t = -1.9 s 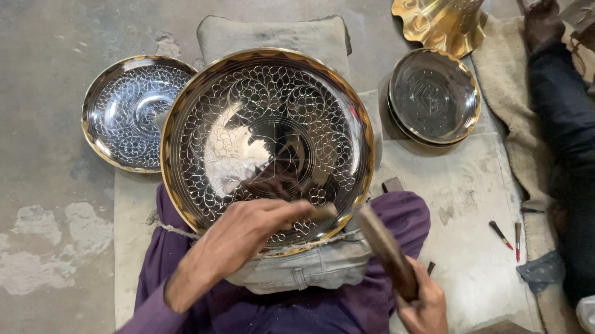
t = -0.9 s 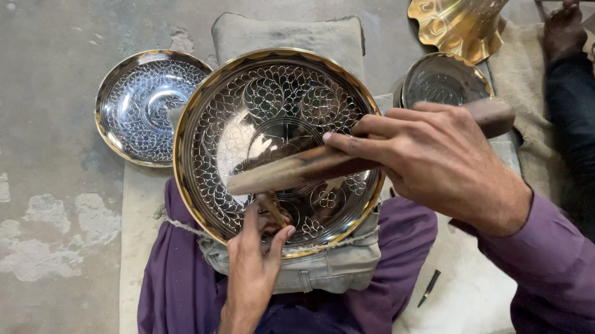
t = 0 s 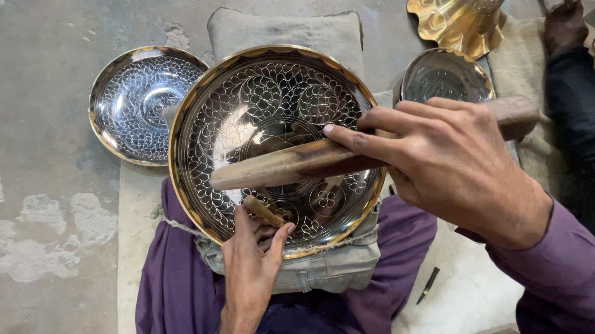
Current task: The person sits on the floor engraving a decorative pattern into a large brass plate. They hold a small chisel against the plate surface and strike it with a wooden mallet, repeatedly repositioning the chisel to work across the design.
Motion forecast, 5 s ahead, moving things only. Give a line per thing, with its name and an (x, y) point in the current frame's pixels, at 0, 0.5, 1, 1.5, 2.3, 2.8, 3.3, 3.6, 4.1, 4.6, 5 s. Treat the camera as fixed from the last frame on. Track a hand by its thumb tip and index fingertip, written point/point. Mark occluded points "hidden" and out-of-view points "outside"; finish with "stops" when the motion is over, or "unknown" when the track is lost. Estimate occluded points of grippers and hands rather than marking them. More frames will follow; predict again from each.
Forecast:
small chisel with wooden handle: (265, 212) (270, 209) (296, 199) (332, 210) (338, 226) (342, 243) (341, 246) (339, 244) (334, 241) (332, 239) (327, 233)
long wooden mallet stick: (367, 148) (380, 150) (410, 171) (397, 205) (412, 260) (420, 278) (438, 295) (394, 279) (384, 279) (419, 289) (390, 278)
left hand: (287, 223)/(261, 213) (292, 224)/(273, 208) (302, 225)/(291, 195) (317, 234)/(331, 200) (312, 238)/(339, 219) (314, 234)/(346, 229) (312, 238)/(349, 233) (303, 239)/(337, 232) (295, 229)/(335, 227) (294, 231)/(333, 224) (283, 233)/(324, 219)
right hand: (382, 149)/(336, 134) (385, 149)/(337, 138) (415, 180)/(381, 150) (426, 237)/(427, 198) (399, 285)/(421, 255) (387, 295)/(418, 280) (388, 302)/(421, 286) (379, 316)/(395, 289) (382, 314)/(401, 287) (382, 309)/(414, 291) (374, 306)/(392, 283)

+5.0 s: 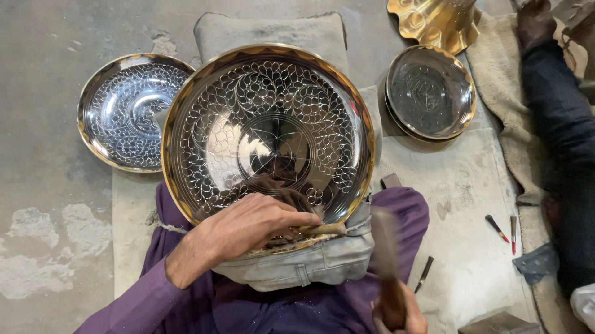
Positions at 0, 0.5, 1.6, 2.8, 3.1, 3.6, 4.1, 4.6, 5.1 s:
small chisel with wooden handle: (324, 229) (314, 198) (332, 223) (280, 187) (264, 196) (262, 198) (276, 191) (309, 199) (325, 212)
long wooden mallet stick: (388, 272) (415, 254) (414, 246) (387, 208) (362, 173) (339, 156) (351, 161) (369, 189) (386, 229)
left hand: (280, 232)/(320, 215) (298, 223)/(314, 186) (303, 227)/(329, 211) (283, 212)/(279, 184) (278, 212)/(263, 188) (282, 215)/(261, 192) (283, 211)/(274, 185) (297, 221)/(305, 189) (301, 230)/(324, 200)
right hand: (374, 301)/(389, 276) (388, 294)/(423, 269) (381, 264)/(394, 248) (399, 246)/(405, 214) (385, 214)/(393, 172) (367, 159)/(334, 134) (382, 172)/(352, 140) (412, 222)/(397, 179) (407, 268)/(412, 231)

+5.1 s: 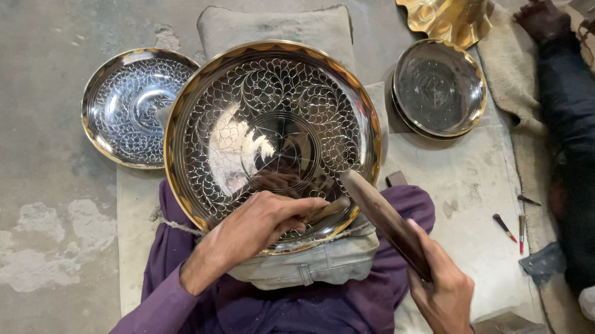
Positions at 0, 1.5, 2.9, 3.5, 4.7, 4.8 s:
small chisel with wooden handle: (329, 210) (339, 237) (324, 207) (323, 209) (300, 190) (289, 190)
long wooden mallet stick: (390, 227) (411, 276) (394, 260) (443, 223) (405, 246) (407, 232)
left hand: (304, 228)/(328, 198) (306, 231)/(344, 224) (303, 228)/(320, 195) (306, 231)/(322, 195) (291, 215)/(297, 186) (287, 214)/(288, 185)
right hand: (411, 267)/(416, 230) (373, 300)/(405, 283) (381, 302)/(399, 272) (413, 262)/(433, 234) (403, 286)/(417, 244) (406, 271)/(421, 229)

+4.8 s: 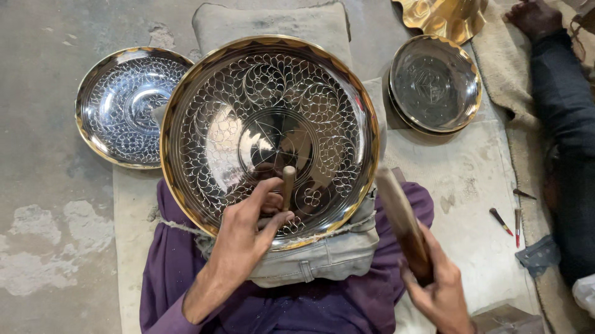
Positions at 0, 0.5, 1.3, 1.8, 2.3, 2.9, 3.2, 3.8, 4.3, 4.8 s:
small chisel with wooden handle: (287, 188) (294, 189) (317, 195) (325, 211) (327, 211) (327, 213) (321, 199) (314, 193) (310, 194) (277, 179)
long wooden mallet stick: (405, 227) (387, 182) (399, 200) (405, 219) (386, 219) (382, 221) (418, 211) (368, 196) (366, 195) (386, 177)
left hand: (286, 212)/(286, 183) (291, 215)/(290, 186) (299, 216)/(317, 183) (300, 224)/(329, 201) (302, 218)/(328, 199) (300, 211)/(326, 201) (291, 213)/(318, 186) (293, 214)/(310, 184) (294, 215)/(309, 182) (285, 201)/(277, 171)
right hand: (405, 266)/(419, 224) (419, 205)/(391, 159) (399, 228)/(410, 209) (392, 232)/(405, 219) (395, 249)/(401, 228) (389, 245)/(399, 226) (389, 230)/(402, 217) (398, 228)/(393, 203) (396, 228)/(394, 206) (394, 219)/(404, 179)

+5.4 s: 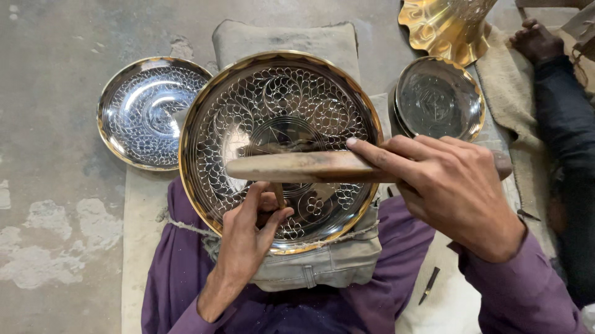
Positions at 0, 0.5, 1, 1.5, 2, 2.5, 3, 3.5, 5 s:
small chisel with wooden handle: (279, 194) (289, 188) (305, 186) (307, 190) (315, 194) (329, 209) (331, 209) (328, 204) (278, 184)
long wooden mallet stick: (363, 167) (370, 165) (375, 182) (408, 153) (423, 159) (405, 219) (441, 209) (447, 198) (359, 145)
left hand: (288, 211)/(270, 174) (293, 210)/(286, 179) (297, 210)/(303, 177) (295, 210)/(302, 176) (299, 218)/(312, 184) (303, 223)/(329, 200) (301, 218)/(331, 198) (299, 213)/(326, 191) (287, 205)/(279, 177)
right hand: (393, 171)/(357, 144) (404, 178)/(373, 142) (415, 212)/(402, 172) (396, 207)/(405, 178) (396, 214)/(402, 183) (393, 230)/(394, 212) (398, 224)/(411, 213) (390, 223)/(400, 209) (395, 184)/(402, 139)

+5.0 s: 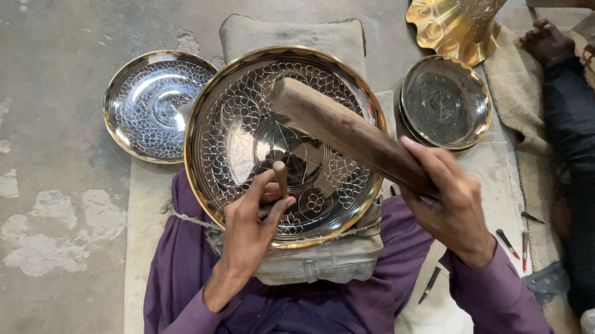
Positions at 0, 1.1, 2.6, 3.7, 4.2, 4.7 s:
small chisel with wooden handle: (281, 180) (277, 176) (311, 179) (330, 197) (328, 201) (319, 186)
long wooden mallet stick: (363, 142) (319, 147) (347, 159) (395, 187) (372, 194) (369, 169)
left hand: (290, 200)/(282, 172) (287, 197)/(280, 173) (298, 199)/(310, 167) (305, 206)/(335, 187) (285, 197)/(332, 187) (295, 202)/(318, 172)
right hand: (398, 182)/(406, 137) (372, 154)/(343, 124) (403, 187)/(396, 157) (392, 213)/(402, 196) (394, 215)/(398, 199) (399, 198)/(405, 181)

